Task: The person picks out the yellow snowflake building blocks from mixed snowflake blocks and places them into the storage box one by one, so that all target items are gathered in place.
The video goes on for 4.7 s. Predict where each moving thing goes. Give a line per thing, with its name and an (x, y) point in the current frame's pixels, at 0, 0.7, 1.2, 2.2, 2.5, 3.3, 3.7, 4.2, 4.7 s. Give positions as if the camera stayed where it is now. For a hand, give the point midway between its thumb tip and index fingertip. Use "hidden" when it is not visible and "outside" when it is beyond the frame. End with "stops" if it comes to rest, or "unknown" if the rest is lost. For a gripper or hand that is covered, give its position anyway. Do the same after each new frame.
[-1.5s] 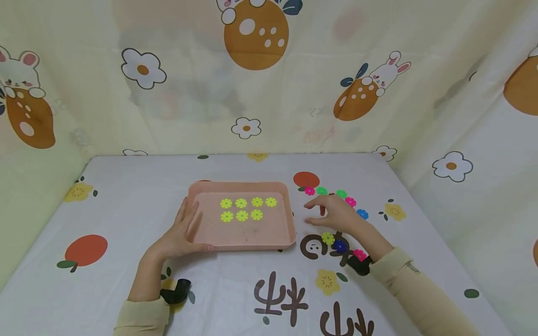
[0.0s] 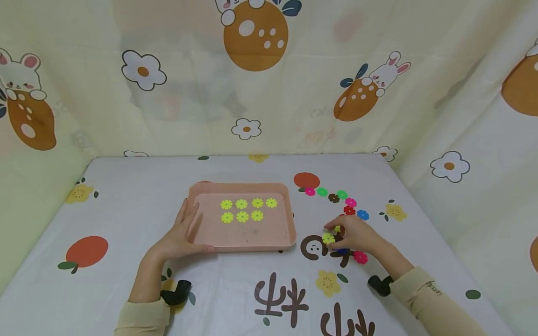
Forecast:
yellow snowflake block: (328, 239) (327, 240) (328, 241) (323, 230) (318, 225) (299, 212) (288, 208) (276, 208) (273, 210)
right hand: (333, 236) (335, 240) (334, 240) (331, 231) (326, 225) (306, 213) (296, 210) (285, 208) (281, 210)

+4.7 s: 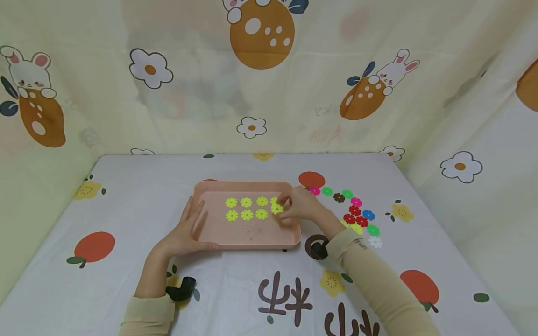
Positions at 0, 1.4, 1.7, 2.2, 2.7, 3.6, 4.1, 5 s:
right hand: (286, 210) (284, 213) (284, 212) (288, 210) (298, 208) (328, 206) (339, 214) (346, 223)

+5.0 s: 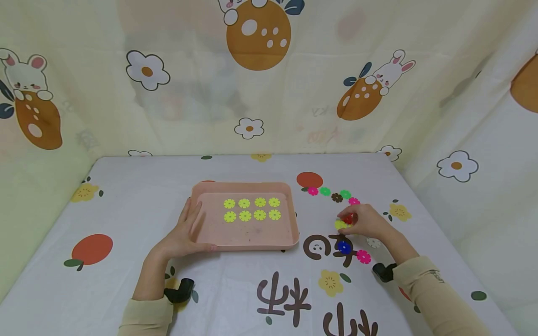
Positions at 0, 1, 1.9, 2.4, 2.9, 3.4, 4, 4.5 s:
yellow snowflake block: (341, 225) (343, 227) (338, 222) (323, 217) (301, 214) (281, 216) (256, 221) (242, 227)
right hand: (344, 223) (346, 226) (343, 223) (328, 218) (308, 215) (288, 216) (264, 223) (253, 228)

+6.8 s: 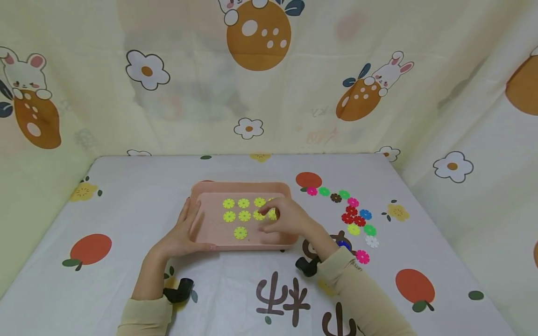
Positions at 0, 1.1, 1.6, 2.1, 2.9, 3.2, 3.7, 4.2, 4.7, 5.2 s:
yellow snowflake block: (353, 229) (353, 229) (353, 229) (353, 229) (353, 229) (354, 229) (355, 229) (354, 228) (346, 224) (329, 219)
right hand: (268, 220) (315, 213) (335, 214) (352, 218) (357, 227) (358, 229) (358, 230) (358, 228) (349, 224) (334, 219)

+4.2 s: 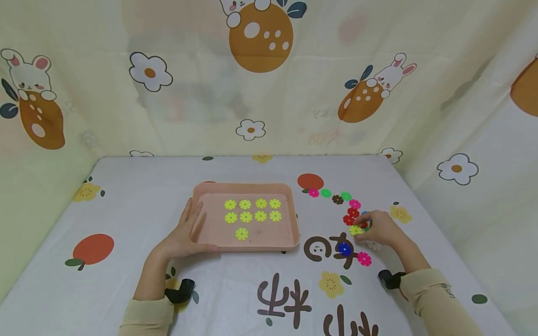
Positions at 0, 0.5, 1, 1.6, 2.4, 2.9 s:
yellow snowflake block: (356, 230) (347, 226) (330, 221) (303, 217) (271, 221) (262, 229)
right hand: (360, 230) (351, 225) (335, 221) (309, 218) (277, 223) (269, 229)

